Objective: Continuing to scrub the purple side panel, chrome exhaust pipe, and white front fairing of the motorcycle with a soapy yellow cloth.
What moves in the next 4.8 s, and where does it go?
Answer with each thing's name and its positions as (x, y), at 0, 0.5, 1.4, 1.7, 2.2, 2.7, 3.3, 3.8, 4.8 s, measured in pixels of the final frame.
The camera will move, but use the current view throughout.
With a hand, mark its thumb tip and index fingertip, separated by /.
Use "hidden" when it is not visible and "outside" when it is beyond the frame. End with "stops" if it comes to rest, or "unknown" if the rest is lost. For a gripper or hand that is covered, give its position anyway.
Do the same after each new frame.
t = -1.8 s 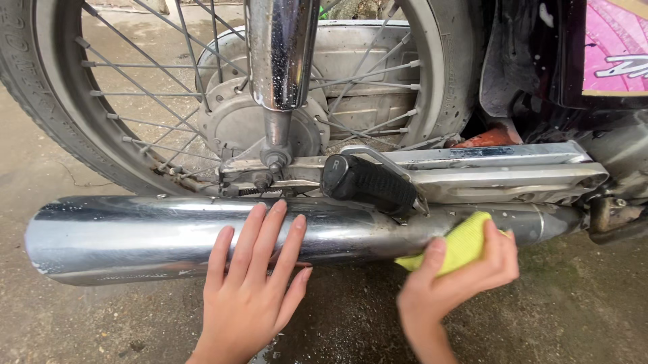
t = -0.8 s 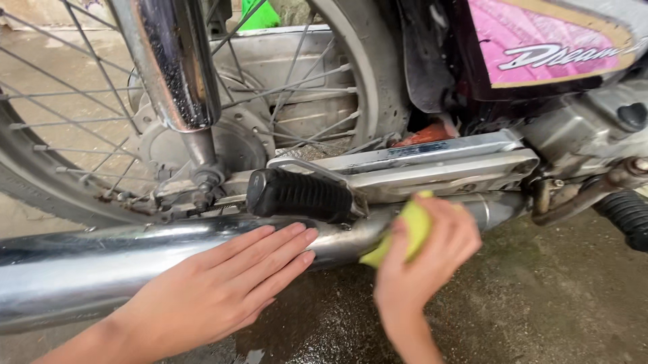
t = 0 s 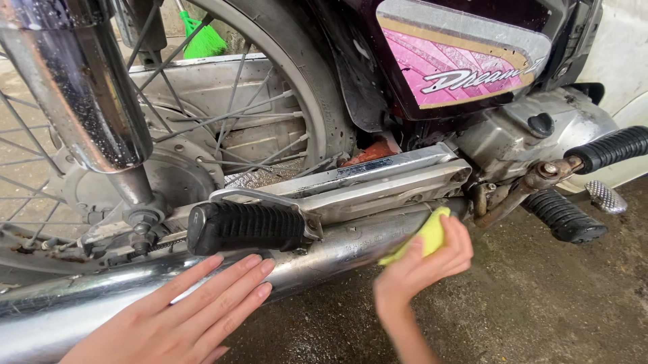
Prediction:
yellow cloth: (425, 238) (407, 244) (342, 263) (337, 262) (357, 253) (294, 305) (142, 309) (135, 301) (202, 279)
left hand: (233, 345)/(269, 287) (233, 335)/(270, 285) (207, 351)/(258, 297) (181, 363)/(238, 309) (172, 357)/(206, 291) outside/(195, 295) outside/(87, 324) outside/(77, 320) outside/(77, 324)
right hand: (427, 241)/(448, 220) (420, 244)/(440, 233) (323, 268)/(336, 238) (321, 265)/(340, 239) (337, 254)/(353, 234) (268, 320)/(309, 283) (114, 285)/(129, 286) (88, 353)/(67, 294) (170, 309)/(165, 253)

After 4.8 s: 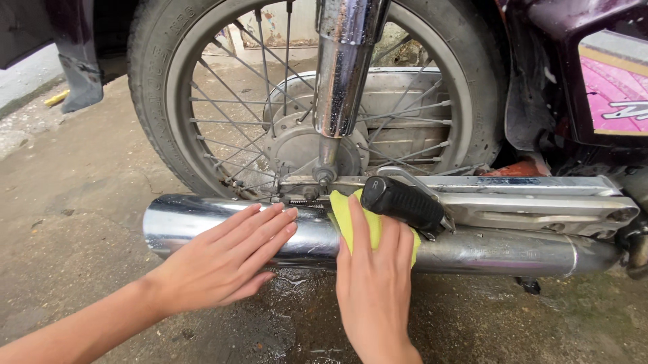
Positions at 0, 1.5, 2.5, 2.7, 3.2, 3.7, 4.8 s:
yellow cloth: (370, 226) (346, 242) (305, 240) (306, 264) (344, 252) (338, 247) (265, 241)
left hand: (275, 277)/(296, 226) (262, 275)/(272, 217) (224, 268)/(232, 213) (224, 267)/(229, 210) (225, 263)/(229, 208) (224, 269)/(231, 207) (286, 254)/(262, 205)
right hand: (342, 241)/(352, 199) (326, 263)/(336, 241) (291, 248)/(296, 222) (291, 282)/(293, 260) (325, 260)/(339, 238) (325, 250)/(338, 227) (309, 247)/(299, 216)

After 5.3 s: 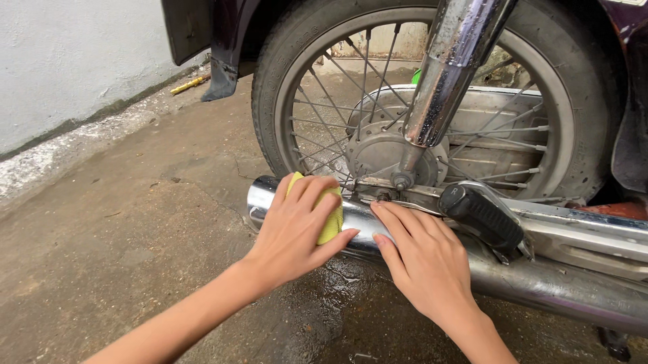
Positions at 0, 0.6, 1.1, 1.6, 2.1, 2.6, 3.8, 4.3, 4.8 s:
yellow cloth: (319, 210) (335, 226) (276, 209) (338, 222) (313, 215) (335, 222) (363, 227) (368, 231) (393, 237)
left hand: (357, 231)/(332, 209) (362, 253)/(355, 210) (296, 231)/(286, 189) (358, 232)/(359, 206) (317, 196)/(324, 184) (352, 229)/(353, 202) (386, 232)/(377, 204) (339, 202)/(341, 191) (322, 211)/(324, 187)
right hand: (379, 236)/(375, 206) (392, 236)/(390, 211) (400, 228)/(392, 214) (407, 222)/(393, 215) (408, 224)/(393, 215) (411, 226)/(397, 219) (412, 224)/(397, 213) (368, 244)/(387, 207) (372, 232)/(386, 212)

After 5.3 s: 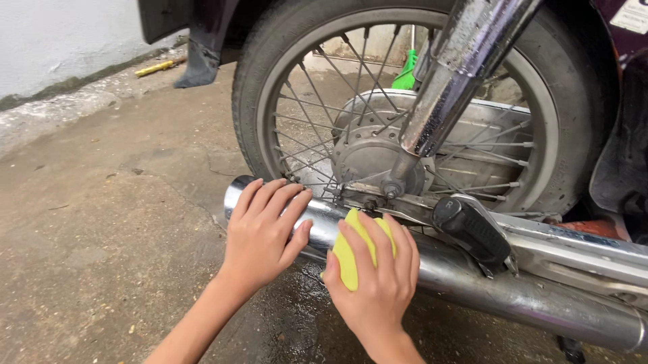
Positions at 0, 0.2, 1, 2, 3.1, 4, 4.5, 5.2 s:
yellow cloth: (359, 248) (409, 258) (351, 233) (363, 240) (350, 236) (393, 253) (356, 234) (362, 237)
left hand: (309, 220)/(309, 194) (307, 219)/(307, 191) (313, 225)/(308, 191) (284, 197)/(286, 186) (290, 207)/(286, 188) stops
right hand: (337, 248)/(344, 226) (392, 256)/(399, 237) (338, 228)/(343, 209) (371, 219)/(362, 212) (357, 213)/(353, 207) (413, 239)/(396, 224) (334, 222)/(357, 211) (348, 224)/(362, 210)

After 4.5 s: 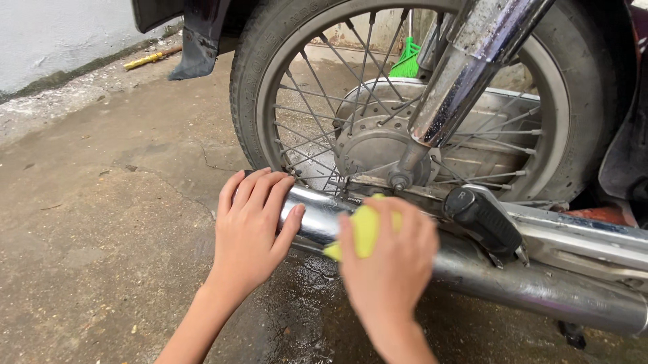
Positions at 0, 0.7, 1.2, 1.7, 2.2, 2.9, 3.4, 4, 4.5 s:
yellow cloth: (367, 230) (372, 232) (349, 234) (372, 246) (383, 240) (374, 246) (356, 235) (374, 242) (329, 231)
right hand: (344, 217)/(367, 205) (358, 219)/(372, 205) (329, 237)/(342, 209) (358, 253)/(372, 221) (395, 221)/(391, 211) (378, 241)/(382, 218) (368, 216)/(361, 205) (398, 220)/(390, 210) (336, 216)/(325, 201)

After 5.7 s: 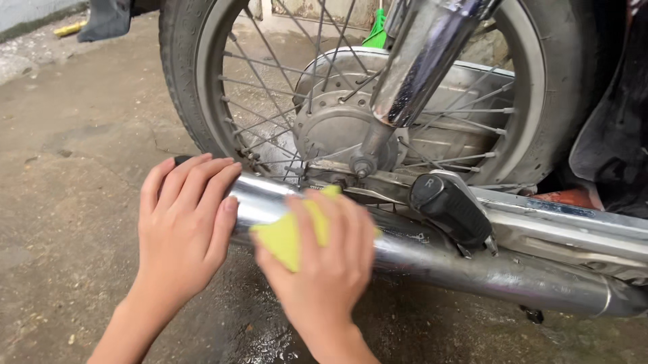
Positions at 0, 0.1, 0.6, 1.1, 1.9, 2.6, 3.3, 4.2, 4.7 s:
yellow cloth: (299, 231) (295, 233) (364, 229) (340, 227) (343, 231) (265, 224) (272, 212) (198, 178) (283, 215)
left hand: (229, 198)/(238, 170) (231, 198)/(238, 168) (233, 200)/(236, 168) (241, 204)/(235, 169) (222, 208)/(231, 168) (290, 255)/(275, 189) (292, 214)/(280, 183) (223, 149)/(216, 152) (317, 218)/(290, 198)
right hand: (260, 225)/(291, 204) (260, 239)/(288, 204) (340, 216)/(368, 195) (315, 216)/(345, 202) (311, 221)/(349, 205) (304, 245)/(303, 192) (314, 233)/(316, 194) (334, 225)/(328, 199) (337, 227)/(334, 199)

